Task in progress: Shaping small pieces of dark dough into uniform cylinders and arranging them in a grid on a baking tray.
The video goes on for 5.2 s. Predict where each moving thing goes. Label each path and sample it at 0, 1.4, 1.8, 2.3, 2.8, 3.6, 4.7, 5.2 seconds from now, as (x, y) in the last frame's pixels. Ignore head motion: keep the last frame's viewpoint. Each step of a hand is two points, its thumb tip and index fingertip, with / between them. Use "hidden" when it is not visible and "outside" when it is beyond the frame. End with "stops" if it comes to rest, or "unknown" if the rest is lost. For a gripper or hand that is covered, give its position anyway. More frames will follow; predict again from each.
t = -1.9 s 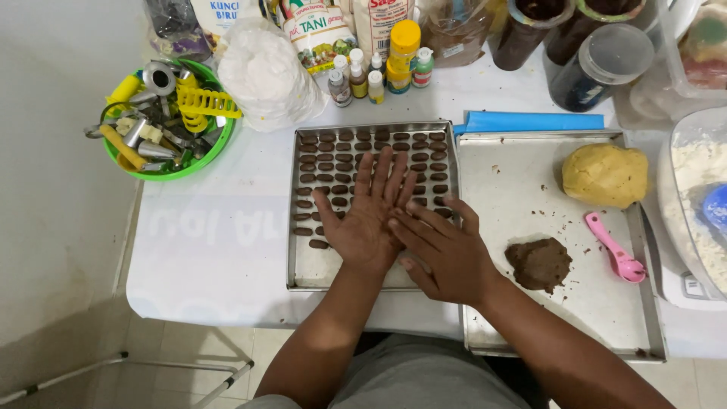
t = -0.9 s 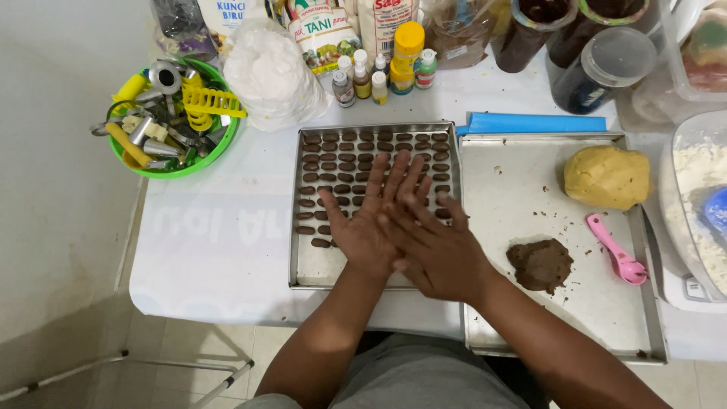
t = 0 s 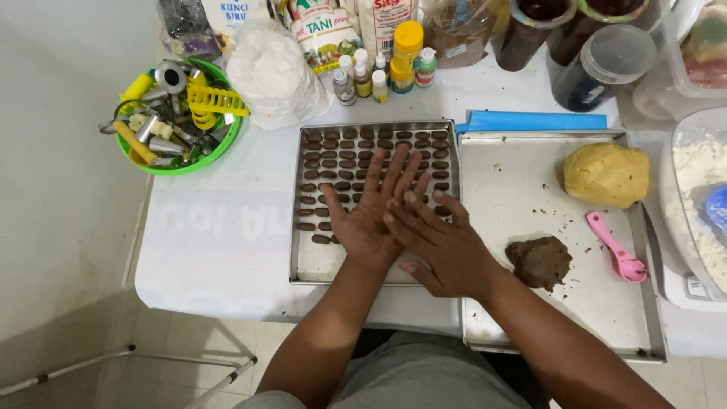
small dark dough cylinder: hidden (409, 218) (423, 208) (432, 227) (447, 257) stops
left hand: (319, 189)/(380, 147) (363, 185)/(416, 155) (410, 222)/(414, 202) (430, 231)/(429, 215) (449, 261)/(453, 248) (448, 263)/(446, 253) (461, 270)/(444, 260) (460, 270)/(441, 261)
right hand: (396, 267)/(383, 221) (407, 223)/(413, 213) (424, 214)/(427, 200) (481, 196)/(461, 189) (516, 201)/(487, 191) (510, 205)/(484, 200) (548, 256)/(548, 252) (560, 259)/(551, 250)

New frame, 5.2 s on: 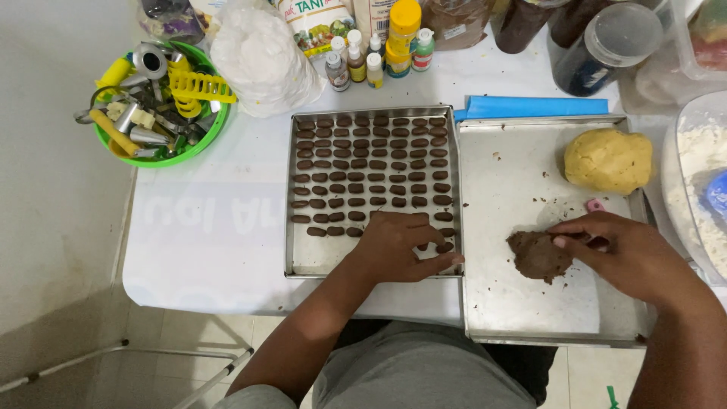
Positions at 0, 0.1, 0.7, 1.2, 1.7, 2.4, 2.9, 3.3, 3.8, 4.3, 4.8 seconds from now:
left hand: (462, 257)/(442, 249) (461, 257)/(442, 248) (459, 259)/(443, 249) (459, 260)/(441, 251) (460, 252)/(446, 252) (329, 159)/(389, 125) (335, 157)/(390, 126) (336, 155)/(397, 128) (330, 154)/(395, 124) (331, 163)/(398, 128) (323, 163)/(394, 125)
right hand: (560, 243)/(551, 234) (562, 246)/(558, 242) (572, 257)/(570, 247) (576, 257)/(572, 248) (572, 242)/(582, 239) (373, 250)/(367, 204) (369, 255)/(359, 209) (371, 267)/(356, 222) (371, 270)/(356, 226) (373, 267)/(359, 221) (384, 254)/(371, 211)

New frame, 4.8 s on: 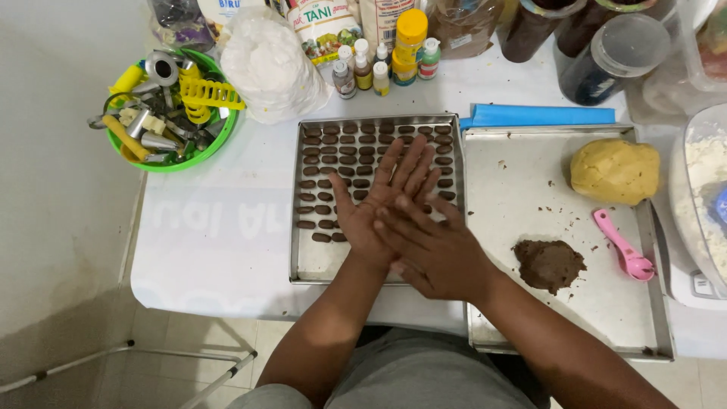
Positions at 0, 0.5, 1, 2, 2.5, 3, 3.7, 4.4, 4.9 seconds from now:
small dark dough cylinder: hidden hidden (385, 209) hidden hidden (401, 214) (426, 213) (445, 231) (434, 255)
left hand: (328, 175)/(399, 139) (326, 177)/(396, 137) (321, 181)/(384, 139) (330, 175)/(397, 139) (326, 179)/(391, 140) (337, 179)/(408, 143) (366, 170)/(420, 147) (441, 242)/(441, 234) (426, 259)/(424, 248)
right hand: (388, 267)/(376, 224) (396, 242)/(394, 192) (407, 240)/(405, 193) (389, 277)/(374, 233) (400, 250)/(392, 204) (409, 229)/(409, 202) (424, 219)/(426, 199) (444, 243)/(448, 218) (476, 248)/(474, 232)

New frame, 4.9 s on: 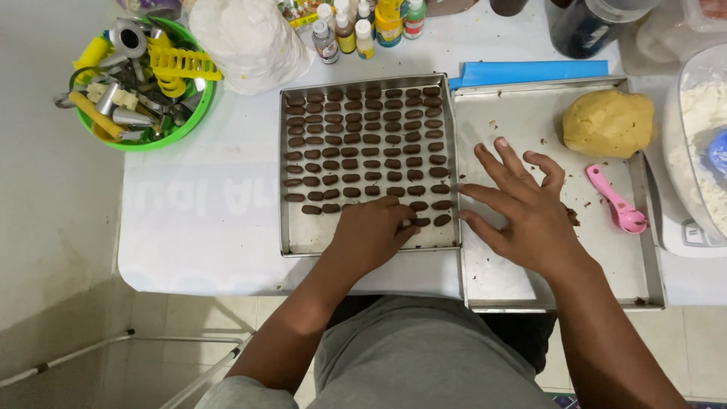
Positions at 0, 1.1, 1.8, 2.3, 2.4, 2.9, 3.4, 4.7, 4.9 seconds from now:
left hand: (414, 226)/(411, 216) (384, 193)/(377, 198) (385, 189)/(379, 192) (386, 191)/(381, 193) (386, 191)/(381, 195) (390, 198)/(384, 205) (352, 139)/(412, 132) (318, 141)/(382, 106) (294, 138)/(351, 94)
right hand: (462, 210)/(459, 193) (530, 219)/(539, 190) (559, 244)/(565, 223) (565, 253)/(574, 222) (563, 254)/(568, 227) (588, 244)/(592, 240) (393, 200)/(382, 173) (365, 266)/(342, 211) (376, 231)/(367, 171)

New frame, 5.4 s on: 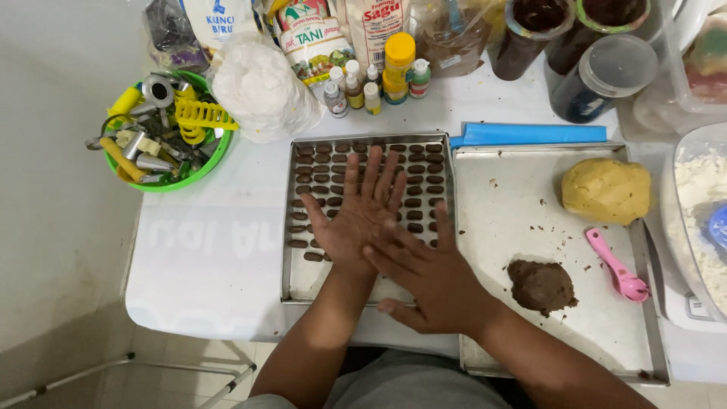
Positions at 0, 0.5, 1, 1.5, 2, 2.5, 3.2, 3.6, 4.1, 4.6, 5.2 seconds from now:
left hand: (302, 193)/(355, 155) (353, 191)/(381, 198) (303, 194)/(341, 207) (298, 198)/(340, 208) (299, 200)/(340, 210) (344, 198)/(385, 198) (345, 195)/(372, 203) (325, 208)/(388, 185) (319, 208)/(380, 179) (310, 211)/(367, 175) (313, 204)/(375, 173)
right hand: (376, 306)/(367, 249) (418, 252)/(417, 211) (515, 293)/(517, 276) (529, 281)/(527, 277) (544, 295)/(544, 286) (380, 271)/(368, 250) (380, 279)/(368, 249) (379, 274)/(376, 226) (381, 276)/(372, 237) (381, 281)/(371, 242) (366, 304)/(353, 265)

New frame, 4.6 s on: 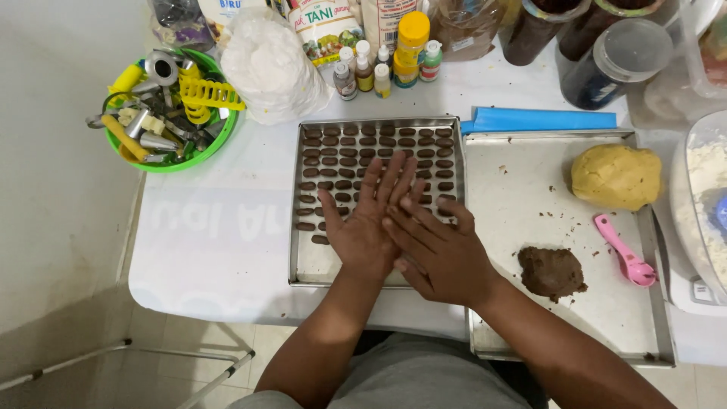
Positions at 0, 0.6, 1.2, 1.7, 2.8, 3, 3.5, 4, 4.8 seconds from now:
small dark dough cylinder: hidden hidden hidden (389, 239) (430, 223) (425, 226) (428, 233) stops
left hand: (319, 192)/(377, 157) (322, 186)/(387, 154) (326, 191)/(391, 157) (332, 191)/(401, 154) (419, 221)/(427, 205) (418, 222)/(423, 209) (420, 227)/(426, 221) (418, 229)/(430, 232) (421, 230)/(431, 236)
right hand: (391, 263)/(382, 224) (376, 286)/(364, 246) (384, 281)/(368, 242) (407, 253)/(401, 223) (421, 231)/(438, 212) (417, 239)/(436, 206) (417, 246)/(426, 216) (419, 246)/(428, 220) (424, 246)/(429, 225)

